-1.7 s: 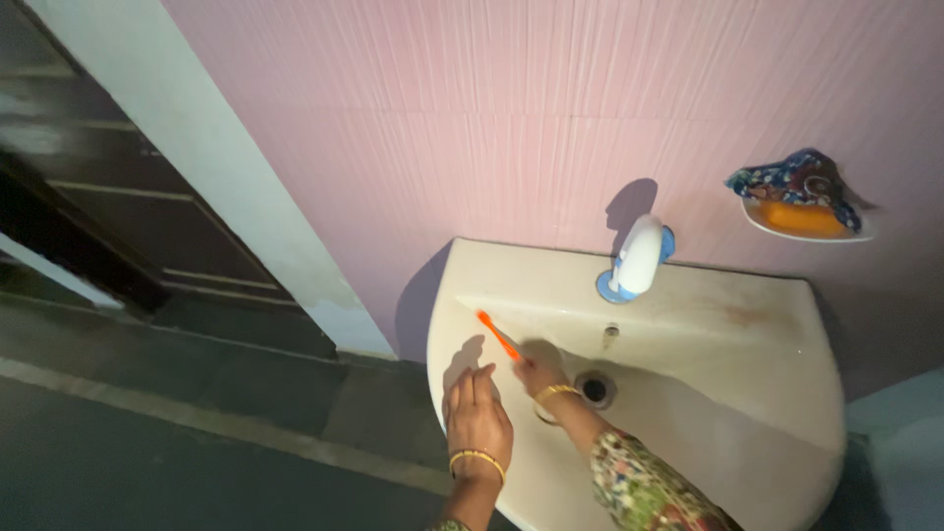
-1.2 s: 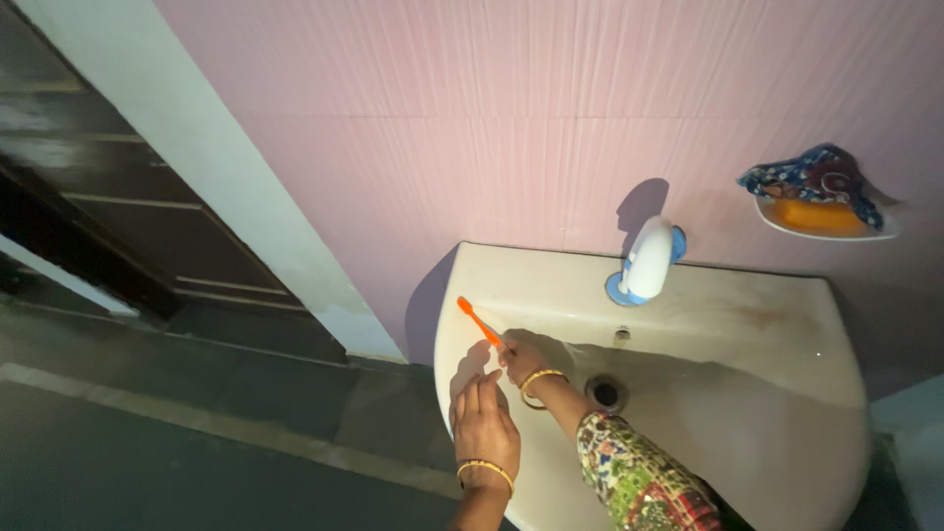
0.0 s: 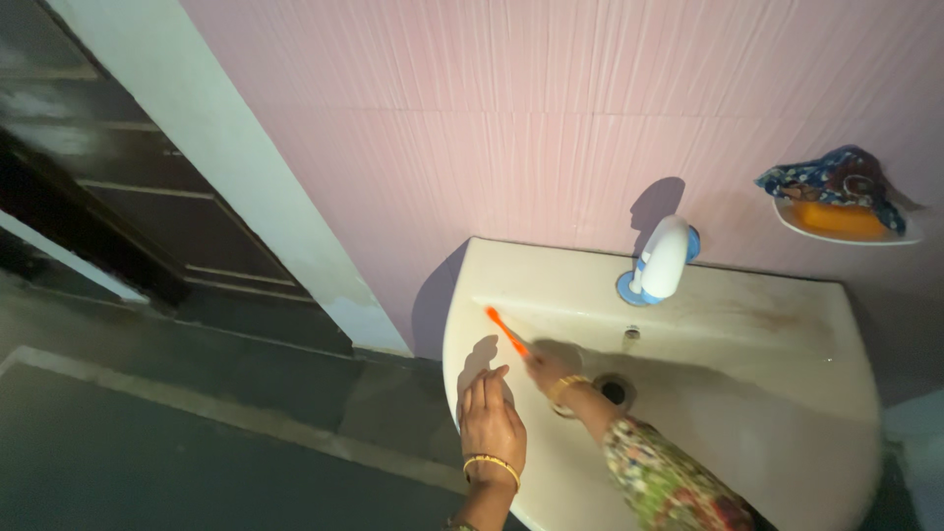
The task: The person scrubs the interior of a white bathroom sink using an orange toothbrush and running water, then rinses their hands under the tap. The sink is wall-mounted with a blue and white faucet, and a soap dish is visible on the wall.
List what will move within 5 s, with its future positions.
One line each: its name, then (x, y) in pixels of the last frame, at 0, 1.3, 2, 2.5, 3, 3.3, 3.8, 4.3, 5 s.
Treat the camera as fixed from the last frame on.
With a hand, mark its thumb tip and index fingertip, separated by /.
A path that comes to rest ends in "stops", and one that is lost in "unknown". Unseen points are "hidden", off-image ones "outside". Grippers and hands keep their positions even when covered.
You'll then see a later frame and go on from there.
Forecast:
orange toothbrush: (513, 338) (516, 351) (500, 343) (541, 371) (568, 404) (514, 381) (547, 414) (599, 497) outside
left hand: (502, 402)/(503, 367) (502, 400)/(497, 365) (494, 384)/(474, 355) (486, 388)/(468, 357) (478, 390)/(469, 357) (476, 386)/(469, 356) (467, 392)/(467, 358) (475, 364)/(498, 340) (481, 368)/(496, 352)
right hand: (528, 358)/(531, 369) (523, 370)/(529, 392) (503, 361)/(495, 385) (543, 383)/(538, 413) (585, 439)/(581, 421) (525, 406)/(528, 442) (550, 434)/(567, 461) (606, 527)/outside outside

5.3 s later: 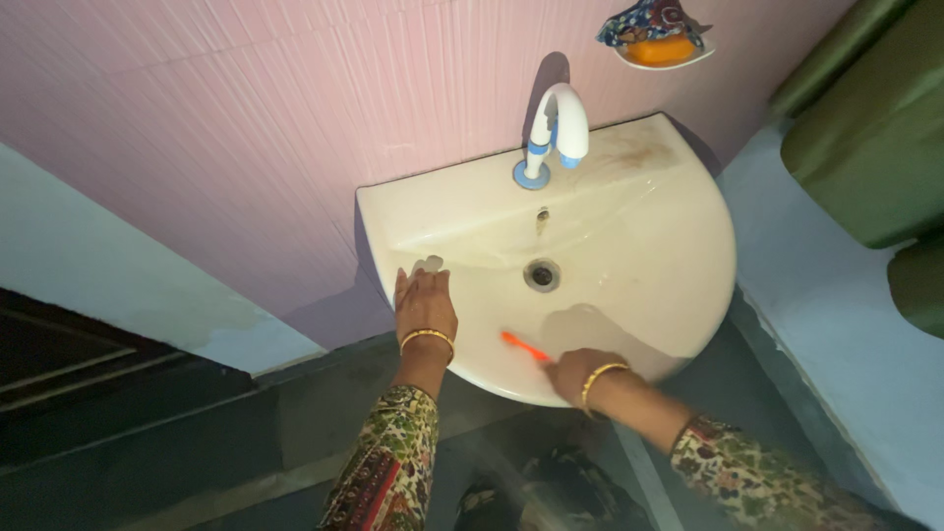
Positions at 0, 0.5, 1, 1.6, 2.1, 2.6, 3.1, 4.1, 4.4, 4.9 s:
orange toothbrush: (533, 351) (635, 355) (634, 370) (635, 397) (603, 410) (625, 396) (669, 352) (635, 383) (704, 325) (689, 340)
left hand: (439, 295)/(444, 274) (456, 302)/(448, 287) (524, 348)/(507, 331) (523, 349)/(505, 329) (525, 356)/(505, 333) (523, 350)/(505, 339) (526, 352)/(506, 339) (523, 347)/(511, 334) stops
right hand: (547, 366)/(574, 379) (650, 374)/(676, 387) (655, 390)/(681, 405) (660, 418)/(692, 442) (626, 435)/(655, 460) (643, 418)/(669, 443) (686, 367)/(699, 380) (656, 402)/(678, 424) (717, 339)/(744, 365) (703, 358)/(726, 371)

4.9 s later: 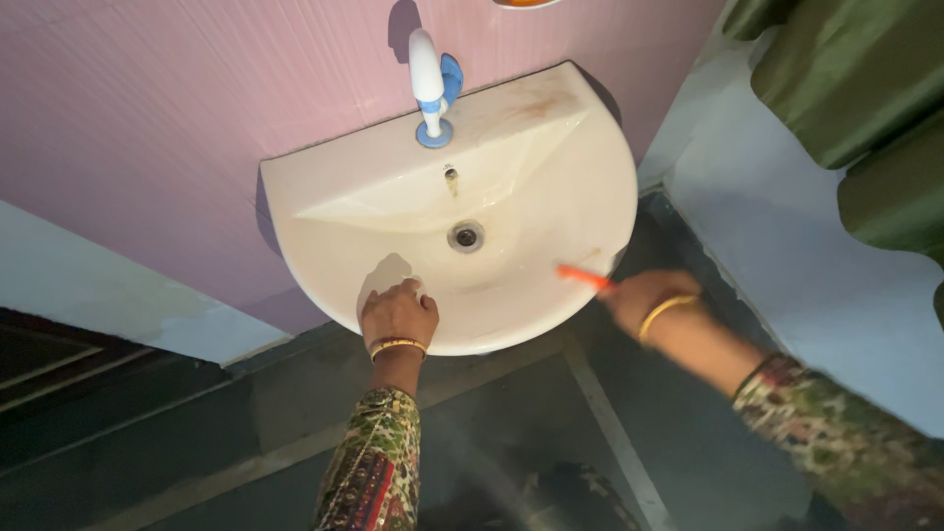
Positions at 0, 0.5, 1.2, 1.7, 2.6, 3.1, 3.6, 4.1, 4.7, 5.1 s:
orange toothbrush: (590, 279) (517, 332) (580, 288) (543, 301) (575, 212) (546, 256) (519, 272) (533, 239) (551, 215) (584, 208)
left hand: (425, 296)/(417, 285) (425, 293)/(416, 282) (425, 292)/(418, 283) (425, 289)/(420, 284) (458, 290)/(435, 280) (460, 285)/(441, 276) stops
right hand: (600, 294)/(629, 307) (536, 351)/(568, 365) (593, 300)/(620, 309) (585, 319)/(589, 321) (589, 217)/(600, 219) (562, 260)/(575, 257) (544, 278)/(556, 273) (561, 248)/(546, 242) (563, 204)/(588, 204) (604, 193)/(616, 196)

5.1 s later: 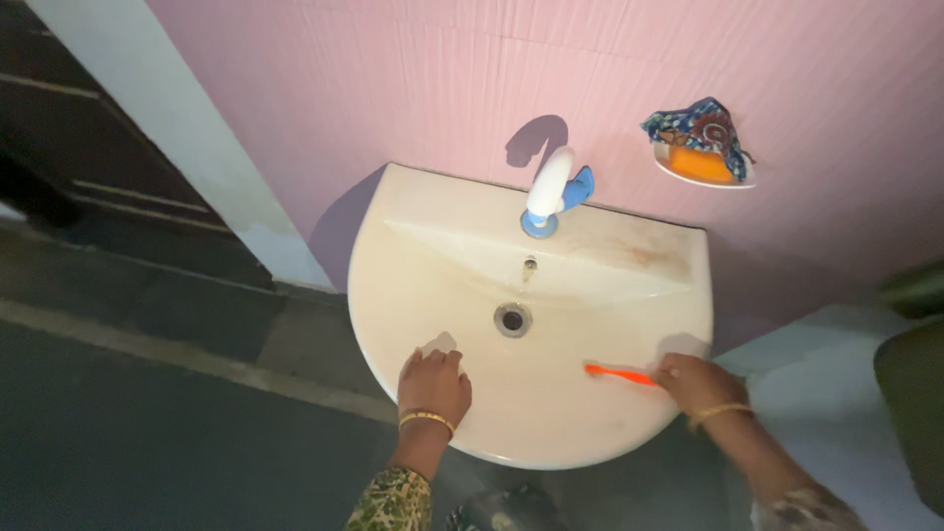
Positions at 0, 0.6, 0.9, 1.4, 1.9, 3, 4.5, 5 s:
orange toothbrush: (627, 375) (613, 340) (539, 348) (545, 358) (615, 349) (542, 379) (589, 351) (563, 367)
right hand: (654, 375)/(665, 383) (637, 337)/(651, 332) (562, 355)/(570, 350) (578, 365)/(567, 356) (629, 350)/(649, 344) (557, 381)/(572, 377) (607, 354)/(618, 351) (607, 379)/(582, 370)

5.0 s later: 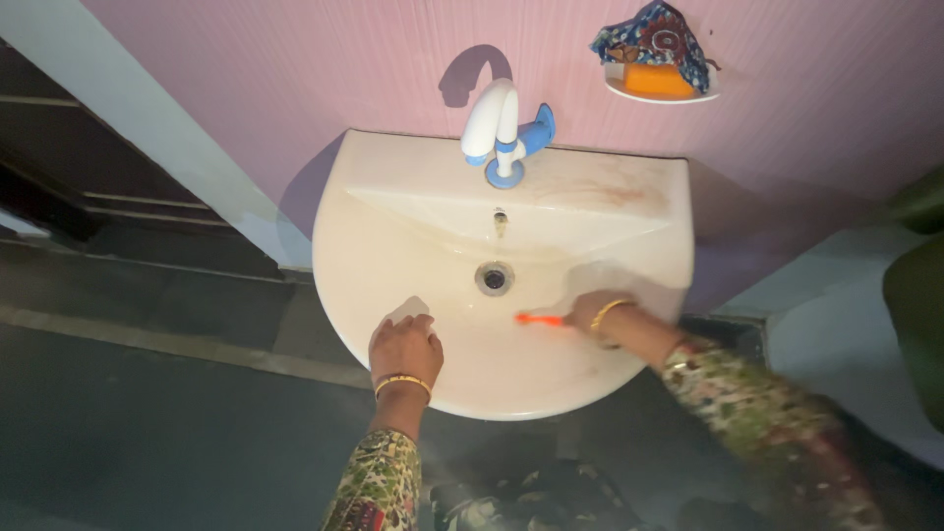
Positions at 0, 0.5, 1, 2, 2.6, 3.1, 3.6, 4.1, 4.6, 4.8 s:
orange toothbrush: (549, 320) (498, 317) (535, 284) (551, 321) (552, 345) (473, 344) (527, 321) (579, 279) (554, 298) (575, 277)
right hand: (593, 329)/(569, 323) (520, 323)/(533, 328) (548, 296)/(560, 301) (569, 323)/(586, 322) (577, 352)/(586, 351) (500, 357)/(500, 352) (578, 350)/(553, 333) (597, 291)/(605, 297) (576, 310)/(580, 309) (595, 296)/(599, 301)

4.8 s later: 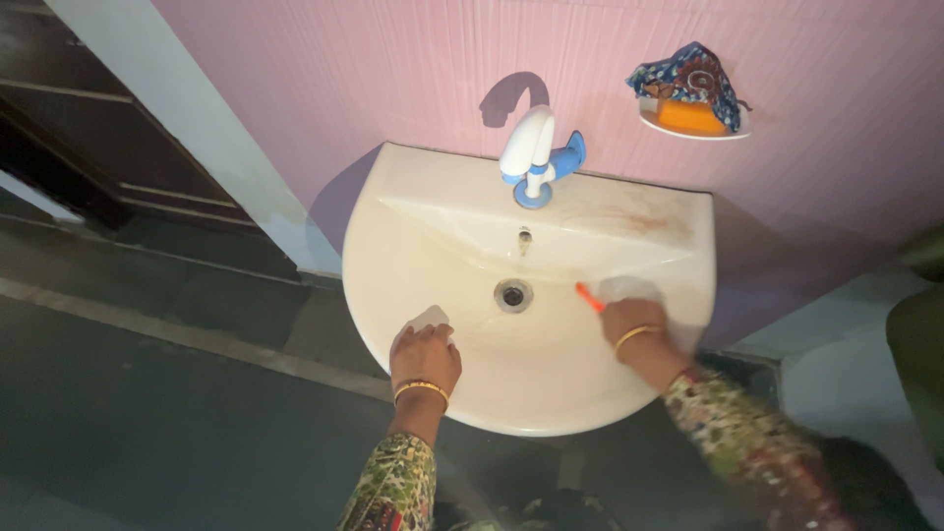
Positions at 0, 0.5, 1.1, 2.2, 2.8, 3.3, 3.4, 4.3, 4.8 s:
orange toothbrush: (594, 301) (590, 306) (561, 316) (511, 352) (519, 361) (567, 354) (526, 364) (557, 364) (634, 302)
right hand: (613, 321)/(616, 326) (605, 323)/(613, 327) (583, 334)/(582, 333) (530, 363)/(547, 367) (548, 373)/(559, 375) (598, 373)/(597, 369) (544, 377)/(559, 383) (576, 374)/(586, 379) (651, 317)/(656, 317)

